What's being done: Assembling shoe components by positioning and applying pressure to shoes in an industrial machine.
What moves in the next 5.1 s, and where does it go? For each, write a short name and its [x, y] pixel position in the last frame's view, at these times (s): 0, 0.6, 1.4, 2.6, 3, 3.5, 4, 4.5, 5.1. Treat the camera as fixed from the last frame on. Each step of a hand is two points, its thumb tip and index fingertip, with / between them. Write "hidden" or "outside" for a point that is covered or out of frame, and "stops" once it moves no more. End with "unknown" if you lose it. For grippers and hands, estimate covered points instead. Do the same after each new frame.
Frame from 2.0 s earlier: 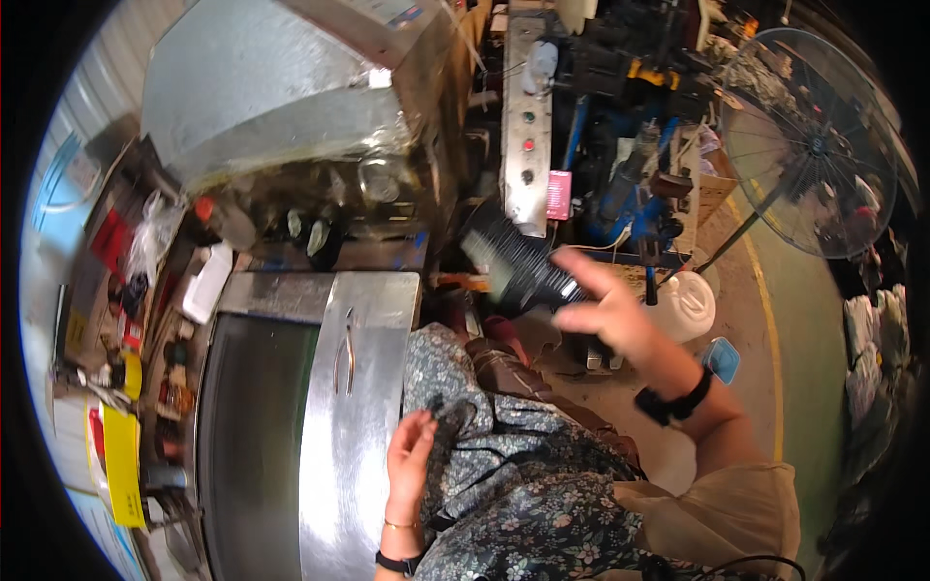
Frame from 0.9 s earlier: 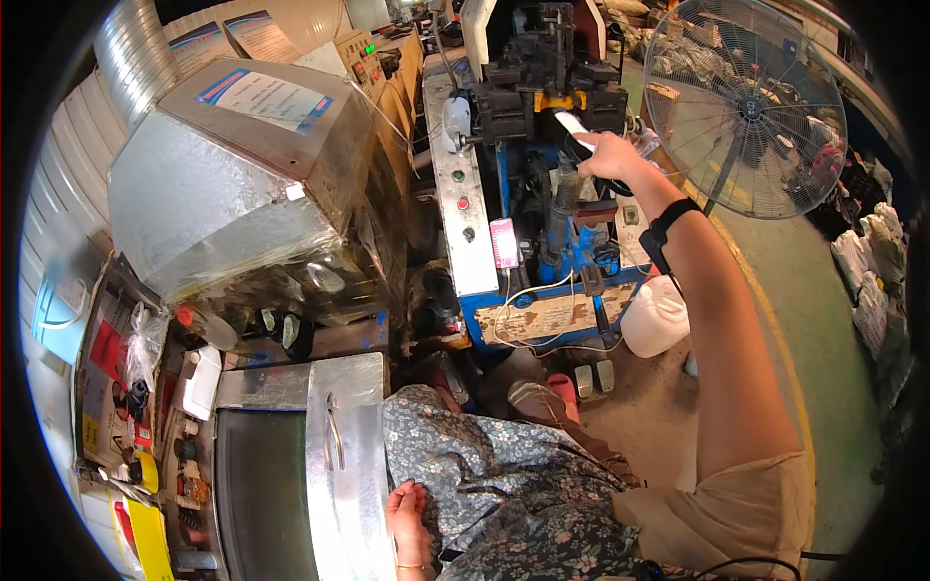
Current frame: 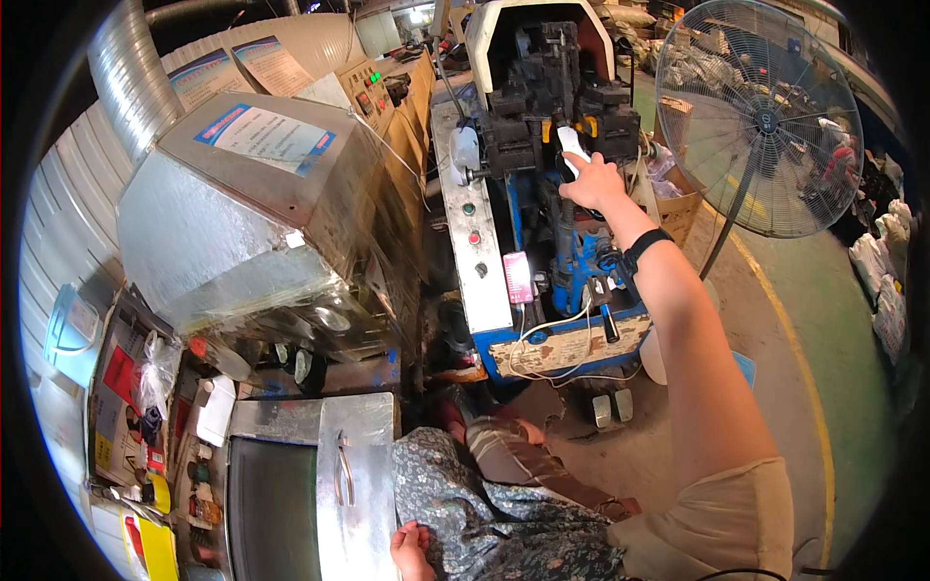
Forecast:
black patterned shoe with white insole: [573, 150] [568, 135] [571, 133] [570, 130] [579, 150] [434, 357] [426, 504] [337, 362] [337, 362]
left hand: [413, 527]/[416, 524] [412, 529]/[413, 536] [413, 529]/[414, 533] [414, 529]/[419, 527] [415, 525]/[422, 524] [380, 454]/[401, 431] [370, 541]/[346, 529] outside outside
right hand: [566, 190]/[569, 154] [561, 171]/[565, 134] [561, 170]/[564, 133] [561, 161]/[567, 126] [572, 197]/[581, 154] [464, 440]/[478, 353] [427, 476]/[417, 479] [332, 412]/[330, 396] [453, 475]/[449, 468]

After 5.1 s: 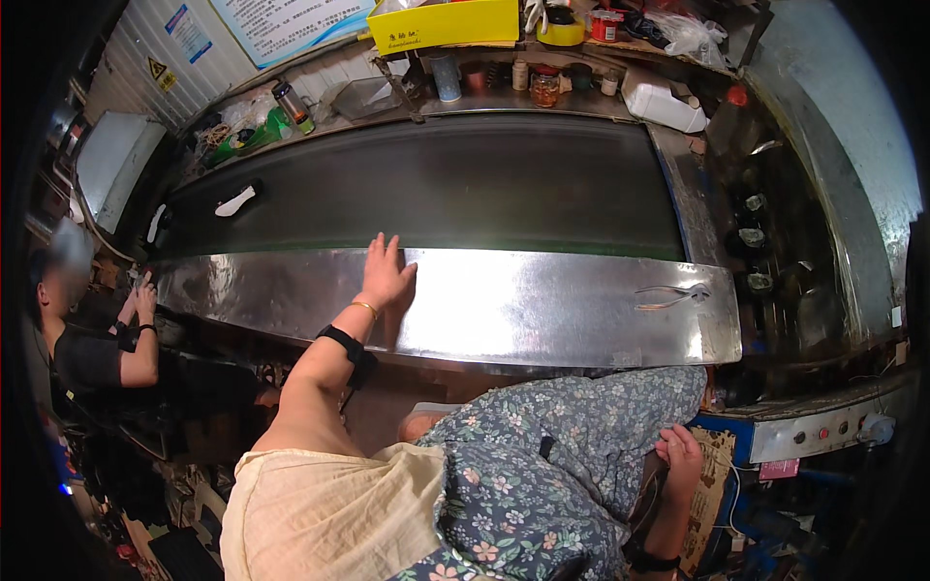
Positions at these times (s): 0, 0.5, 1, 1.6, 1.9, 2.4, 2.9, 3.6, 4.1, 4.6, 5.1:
black patterned shoe with white insole: hidden hidden [324, 200] [353, 173] [358, 181] [448, 214] [633, 453] [644, 462] [635, 447] [607, 439] [624, 437]
left hand: [412, 267]/[393, 237] [318, 259]/[293, 253] [314, 209]/[279, 217] [358, 157]/[355, 175] [363, 158]/[371, 167] [418, 202]/[434, 189] [706, 388]/[674, 392] [697, 398]/[691, 415] [675, 409]/[683, 385] [647, 407]/[651, 391] [672, 387]/[670, 388]
right hand: [672, 437]/[672, 426] [673, 434]/[675, 424] [684, 447]/[686, 440] [678, 517]/[688, 502] [677, 527]/[685, 516] [670, 437]/[677, 418] [663, 433]/[710, 421] [678, 441]/[696, 421] [657, 429]/[685, 412] [653, 430]/[613, 427] [646, 431]/[652, 420]

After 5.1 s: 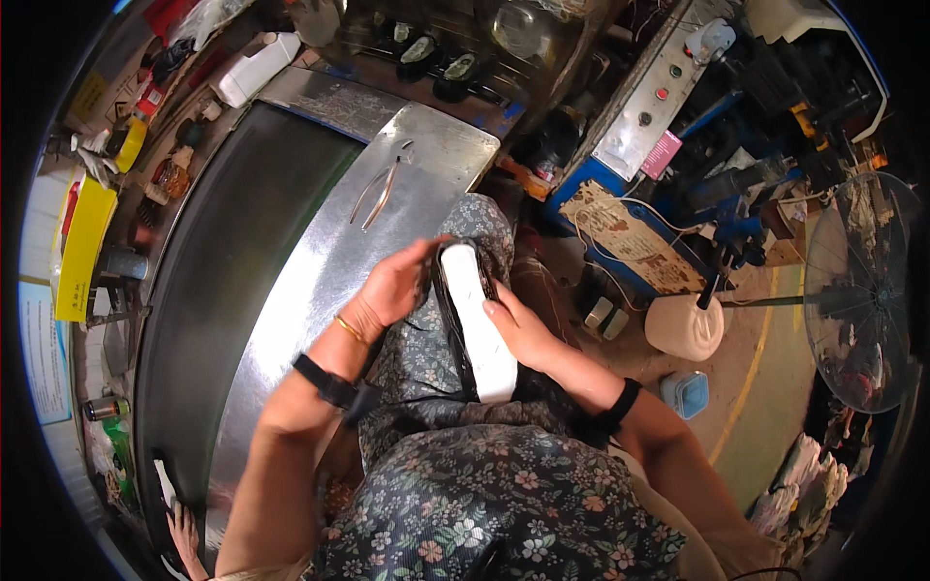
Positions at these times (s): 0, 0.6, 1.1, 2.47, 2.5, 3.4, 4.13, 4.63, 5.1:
black patterned shoe with white insole: [477, 321] [448, 305] [425, 326] [844, 187] [844, 187] [836, 189] [830, 172] [825, 159] [825, 159]
black patterned shoe with white insole: hidden [175, 465] [175, 465] [175, 465] [175, 465] [175, 465] [175, 465] [189, 420] [185, 375]
left hand: [446, 252]/[460, 245] [414, 286]/[429, 273] [428, 221]/[450, 229] [439, 292]/[446, 293] [439, 291]/[446, 293] [440, 283]/[447, 282] [266, 354]/[257, 349] [198, 409]/[194, 409] [190, 380]/[192, 381]
right hand: [481, 298]/[485, 278] [468, 291]/[476, 256] [443, 202]/[451, 201] [804, 210]/[818, 177] [805, 211]/[819, 178] [773, 194]/[795, 174] [792, 149]/[801, 133] [660, 268]/[664, 248] [614, 295]/[612, 286]

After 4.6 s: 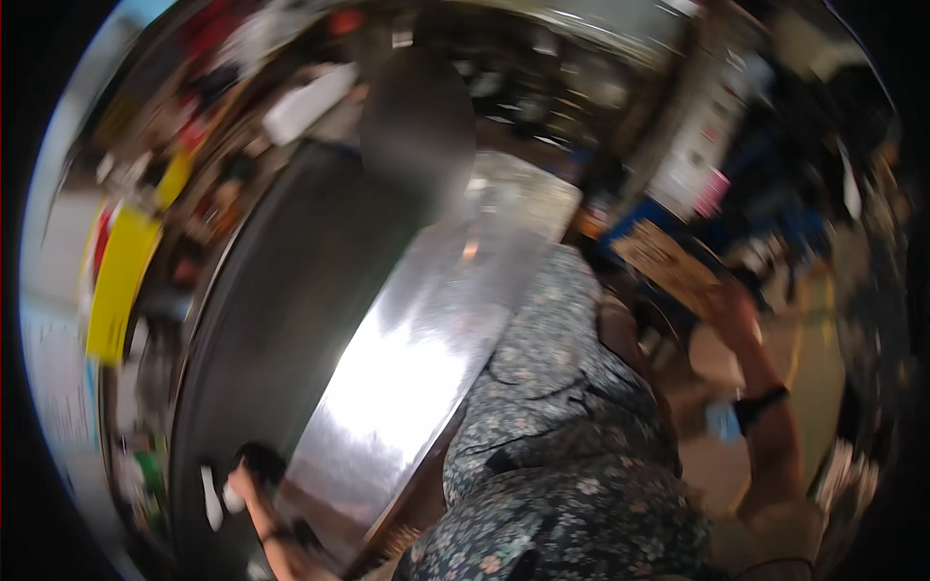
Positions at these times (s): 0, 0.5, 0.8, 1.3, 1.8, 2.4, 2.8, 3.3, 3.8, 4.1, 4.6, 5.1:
black patterned shoe with white insole: [849, 182] [849, 182] [849, 182] [849, 182] [849, 182] [849, 182] [849, 182] [849, 182] [849, 182] [849, 182] [849, 182] [855, 213]
black patterned shoe with white insole: [253, 474] [254, 431] [836, 478] [710, 412] [648, 383] [609, 356] [612, 376] [583, 380] [566, 367] [567, 359] [483, 348] [449, 358]
left hand: [255, 457]/[249, 456] [248, 429]/[248, 429] [453, 416]/[410, 351] [604, 303]/[618, 314] [578, 316]/[568, 293] [573, 314]/[566, 291] [537, 302]/[551, 306] [530, 390]/[517, 364] [520, 276]/[521, 293] [551, 360]/[523, 326] [477, 399]/[438, 345] [543, 388]/[523, 358]
right hand: [718, 302]/[721, 284] [684, 332]/[682, 324] [530, 307]/[533, 225] [628, 363]/[624, 328] [606, 335]/[590, 345] [582, 340]/[587, 336] [580, 349]/[574, 323] [559, 364]/[564, 329] [539, 270]/[544, 278] [539, 266]/[520, 277] [688, 215]/[684, 207] [815, 243]/[835, 219]

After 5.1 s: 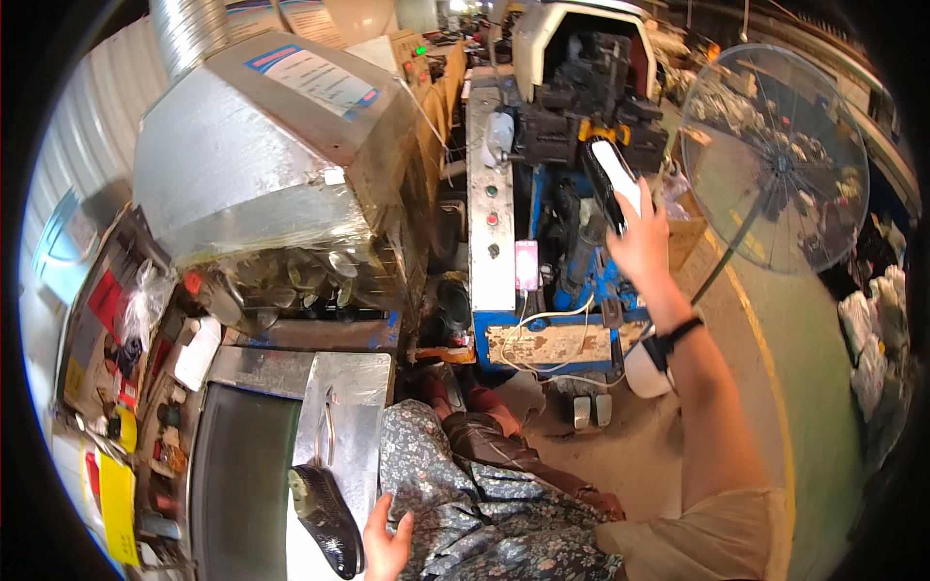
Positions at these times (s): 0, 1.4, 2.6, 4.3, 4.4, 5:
black patterned shoe with white insole: [615, 182] [314, 332] stops
black patterned shoe with white insole: [327, 520] [321, 517] [615, 188] [603, 183] stops
black shoe with white insole: outside outside outside outside outside [286, 526]
left hand: [411, 520]/[391, 503] [301, 505]/[310, 499] [427, 506]/[420, 488] outside outside [342, 527]/[356, 481]
right hand: [615, 240]/[618, 200] [321, 474]/[313, 439] [601, 227]/[606, 182] [616, 432]/[614, 424] [615, 430]/[612, 422] [364, 501]/[354, 428]

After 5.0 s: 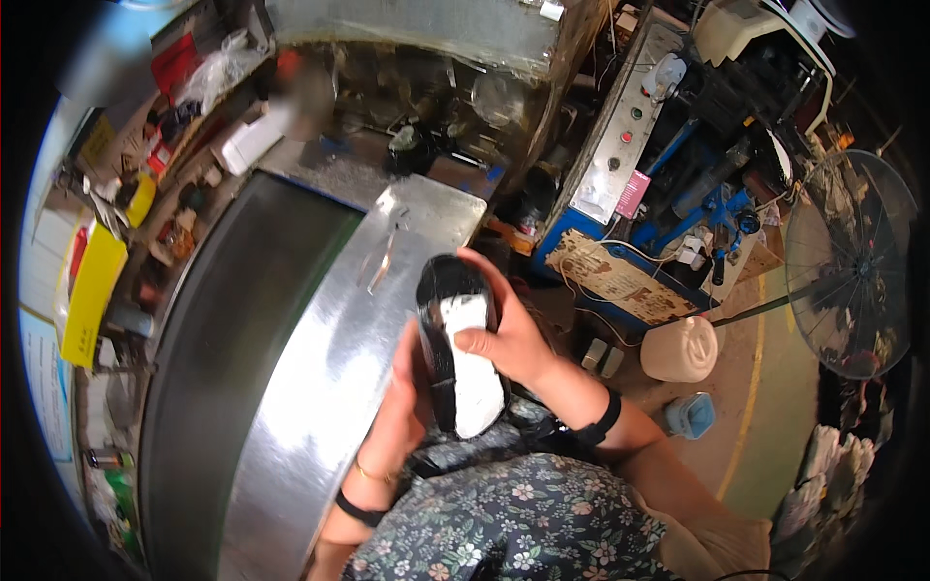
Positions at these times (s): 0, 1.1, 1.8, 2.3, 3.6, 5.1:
black patterned shoe with white insole: [411, 148] [411, 148] [411, 148] [411, 148] [411, 148] [364, 125]
black shoe with white insole: [461, 346] [511, 338] [458, 277] [454, 272] [556, 334] hidden
left hand: [403, 368]/[428, 317] [491, 315]/[495, 315] [452, 301]/[450, 292] [459, 311]/[457, 294] [567, 397]/[557, 316] [364, 328]/[359, 311]
right hand: [451, 343]/[462, 255] [494, 335]/[485, 328] [465, 288]/[441, 281] [462, 286]/[439, 289] [593, 343]/[565, 340] [345, 147]/[372, 121]

